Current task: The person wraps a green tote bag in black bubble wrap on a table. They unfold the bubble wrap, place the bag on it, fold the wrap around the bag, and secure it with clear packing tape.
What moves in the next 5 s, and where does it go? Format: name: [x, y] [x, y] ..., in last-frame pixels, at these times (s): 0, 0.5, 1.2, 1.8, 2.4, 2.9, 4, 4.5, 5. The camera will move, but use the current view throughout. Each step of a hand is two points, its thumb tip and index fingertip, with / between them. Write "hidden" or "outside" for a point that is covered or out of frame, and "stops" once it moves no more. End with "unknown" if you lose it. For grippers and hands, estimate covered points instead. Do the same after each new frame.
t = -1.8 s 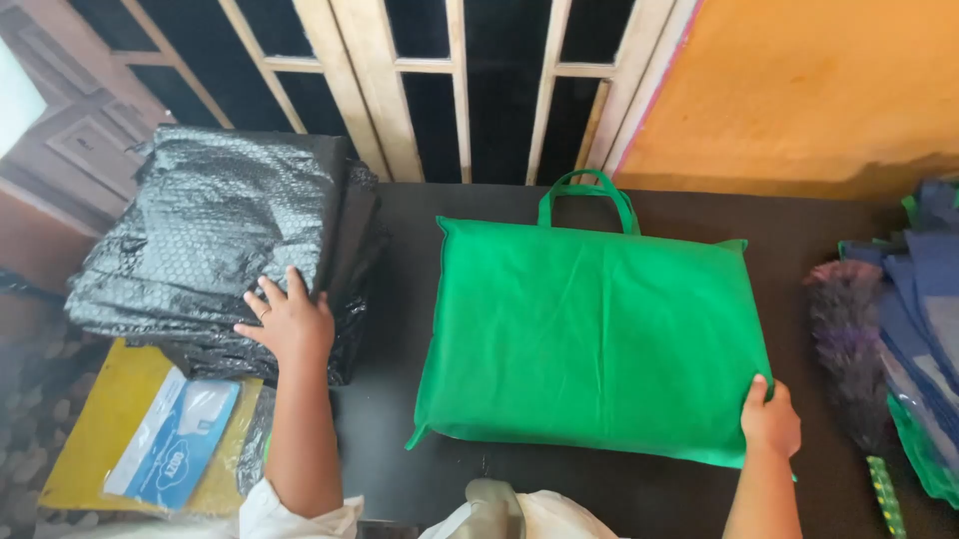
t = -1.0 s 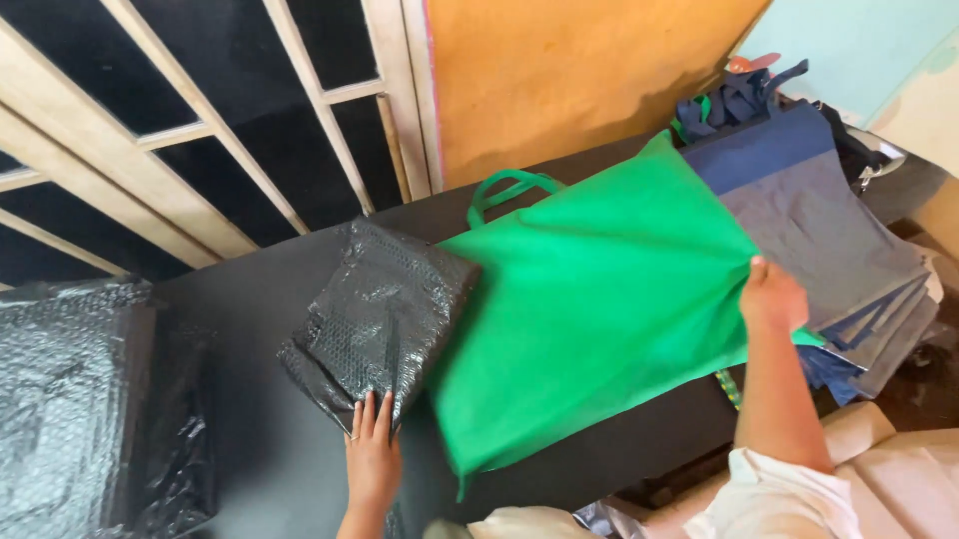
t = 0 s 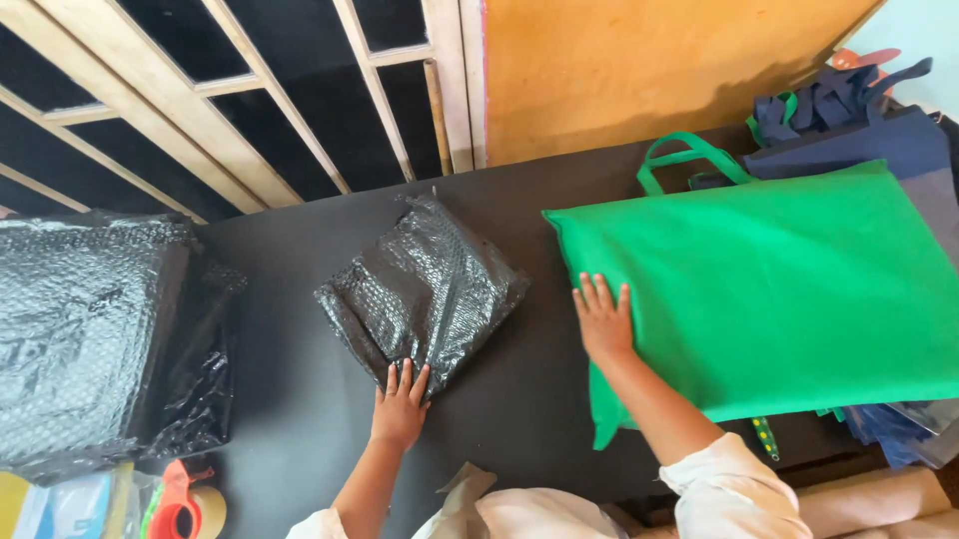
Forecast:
black bubble wrap sheet: [421, 292] [426, 306] [388, 375] [419, 317] [356, 369] [343, 392] [391, 357] [391, 365] [367, 370]
left hand: [428, 402]/[425, 365] [391, 370]/[348, 357] [403, 425]/[396, 397] [306, 395]/[256, 363] [214, 449]/[168, 442] [240, 452]/[238, 451] [296, 419]/[333, 408] [198, 446]/[187, 452] [296, 416]/[265, 391]
right hand: [583, 312]/[575, 289] [521, 308]/[538, 274] [423, 371]/[423, 361] [539, 297]/[514, 286] [499, 288]/[536, 250] [442, 405]/[485, 331] [333, 450]/[327, 418] [585, 341]/[589, 342] [501, 347]/[534, 311]

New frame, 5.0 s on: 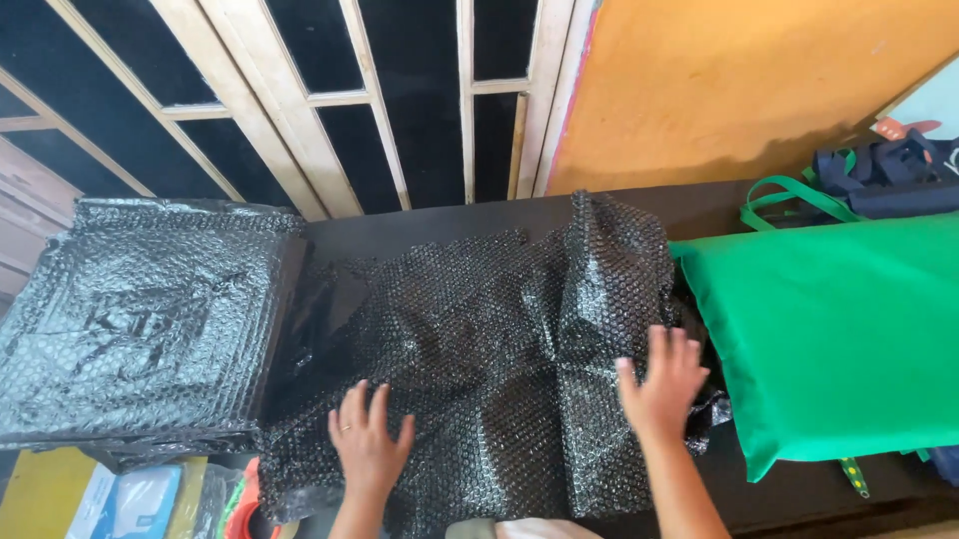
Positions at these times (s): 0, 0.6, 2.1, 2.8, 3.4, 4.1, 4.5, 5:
green tote bag: [857, 338] [857, 338] [857, 338] [866, 324] [791, 344] [764, 354] [766, 353] [746, 303]
black bubble wrap sheet: [487, 374] [511, 361] [507, 382] [513, 375] [480, 371] [511, 382] stops
left hand: [409, 417]/[383, 389] [447, 421]/[425, 378] [440, 440]/[407, 401] [577, 427]/[557, 374] [582, 398]/[568, 352] [655, 390]/[600, 371] [652, 384]/[614, 360] [537, 366]/[529, 350]
right hand: [622, 360]/[655, 327] [594, 369]/[639, 334] [684, 347]/[705, 341] [744, 325]/[752, 332] [655, 351]/[668, 357] [793, 335]/[809, 317] [951, 338]/outside unknown

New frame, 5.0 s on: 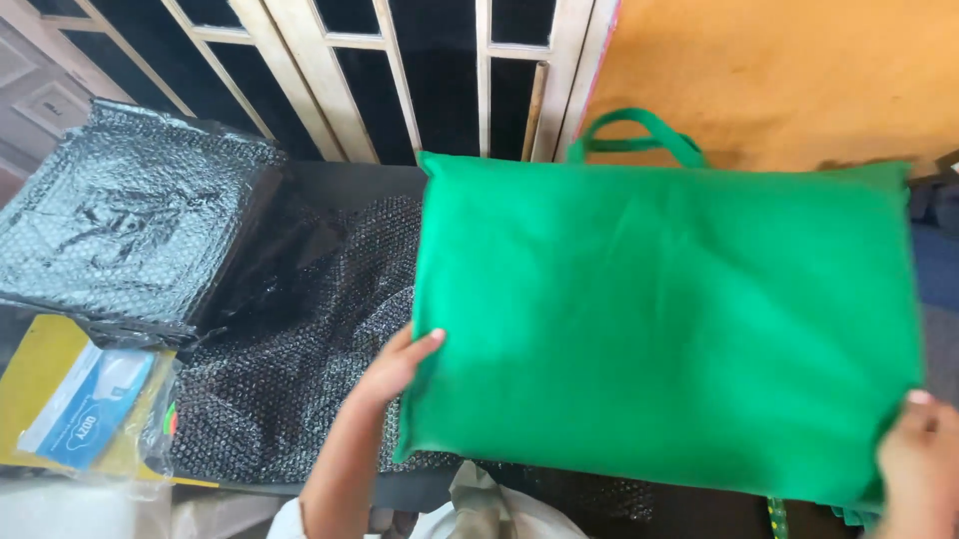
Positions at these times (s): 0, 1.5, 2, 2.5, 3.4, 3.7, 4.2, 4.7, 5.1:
green tote bag: [659, 322] [469, 355] [470, 356] [469, 356] [464, 355] [460, 358] [463, 355] [498, 350] [491, 348]
black bubble wrap sheet: [330, 359] [330, 359] [396, 363] [408, 365] [458, 362] [641, 366] [663, 334] [663, 334] [486, 346]
left hand: [441, 337]/[449, 321] [316, 356]/[326, 351] [315, 358]/[324, 353] [316, 358]/[324, 351] [309, 357]/[316, 352] [309, 357]/[315, 355] [310, 360]/[312, 352] [359, 357]/[341, 347] [274, 309]/[277, 302]

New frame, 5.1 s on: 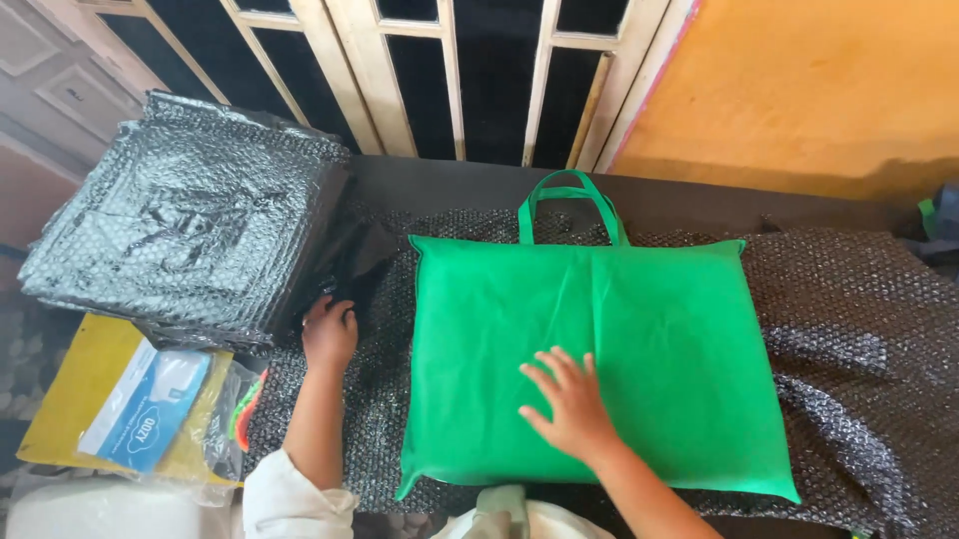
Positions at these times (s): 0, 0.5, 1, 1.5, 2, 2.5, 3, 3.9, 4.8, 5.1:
green tote bag: [590, 362] [590, 362] [587, 359] [568, 354] [584, 352] [577, 357] [569, 365] [595, 369] stops
black bubble wrap sheet: [599, 362] [583, 356] [593, 368] [593, 368] [593, 368] [593, 368] [593, 368] [555, 371] [533, 360] [524, 364]
left hand: [350, 313]/[351, 306] [341, 273]/[327, 255] [448, 384]/[413, 351] [423, 380]/[399, 351] [436, 379]/[417, 350] [434, 375]/[415, 346] [437, 384]/[408, 353] [271, 438]/[229, 427] [251, 458]/[251, 436] [266, 479]/[275, 435]
right hand: [527, 407]/[531, 368] [488, 420]/[490, 382] [736, 382]/[772, 386] [720, 392]/[740, 391] [768, 402]/[769, 404] [765, 411]/[764, 411] [755, 418]/[760, 420] [383, 423]/[366, 384] [399, 434]/[408, 423] [356, 349]/[362, 326]

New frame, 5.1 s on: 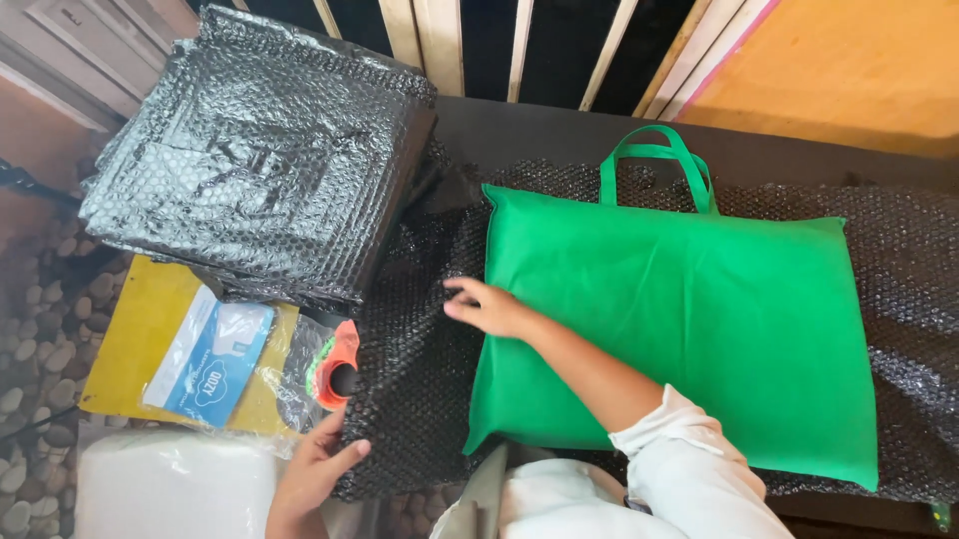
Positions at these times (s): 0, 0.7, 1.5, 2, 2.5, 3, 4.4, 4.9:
green tote bag: [671, 329] [671, 329] [671, 329] [671, 329] [671, 329] [671, 329] [695, 314] [701, 330]
black bubble wrap sheet: [682, 332] [737, 347] [793, 355] [820, 358] [800, 342] [825, 339] [801, 321] [816, 331]
left hand: [369, 444]/[369, 398] [592, 475]/[596, 421] [608, 460]/[598, 406] [561, 422]/[486, 380] [480, 194]/[471, 215] [505, 146]/[508, 138] [611, 216]/[617, 190] [622, 220]/[625, 188]
right hand: [448, 309]/[445, 285] [455, 272]/[445, 259] [571, 305]/[588, 244] [581, 352]/[597, 280] [583, 359]/[594, 285] [600, 353]/[602, 284] [710, 282]/[695, 240] [659, 342]/[674, 285]

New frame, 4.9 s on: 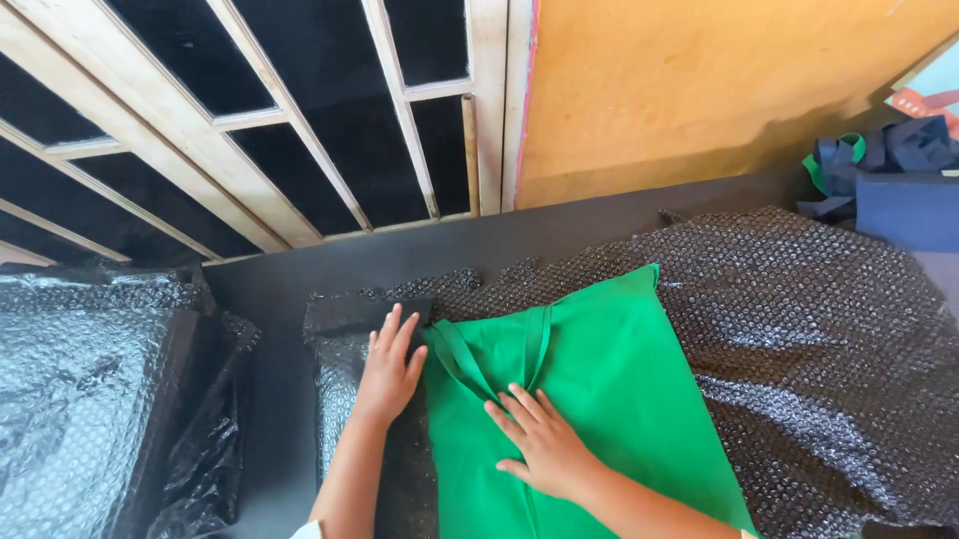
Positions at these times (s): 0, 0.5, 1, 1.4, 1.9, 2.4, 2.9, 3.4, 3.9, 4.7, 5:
black bubble wrap sheet: [652, 397] [656, 406] [651, 395] [653, 398] [670, 396] [670, 396] [630, 374] [640, 399] [536, 426] [517, 416] [521, 418]
left hand: [422, 353]/[417, 319] outside/[385, 489] [438, 524]/[411, 486] [443, 538]/[421, 498] [489, 450]/[482, 410] [525, 446]/[486, 399] [527, 440]/[476, 392] [521, 443]/[478, 395] [472, 447]/[468, 403] [463, 423]/[459, 408] [474, 427]/[453, 410]
right hand: [496, 467]/[488, 405] [485, 471]/[489, 400] [488, 472]/[491, 401] [477, 482]/[490, 411] [480, 480]/[490, 412] [659, 414]/[674, 383] [935, 485]/[958, 523] outside/[794, 487] outside [703, 528]/[734, 476] outside/[747, 506]

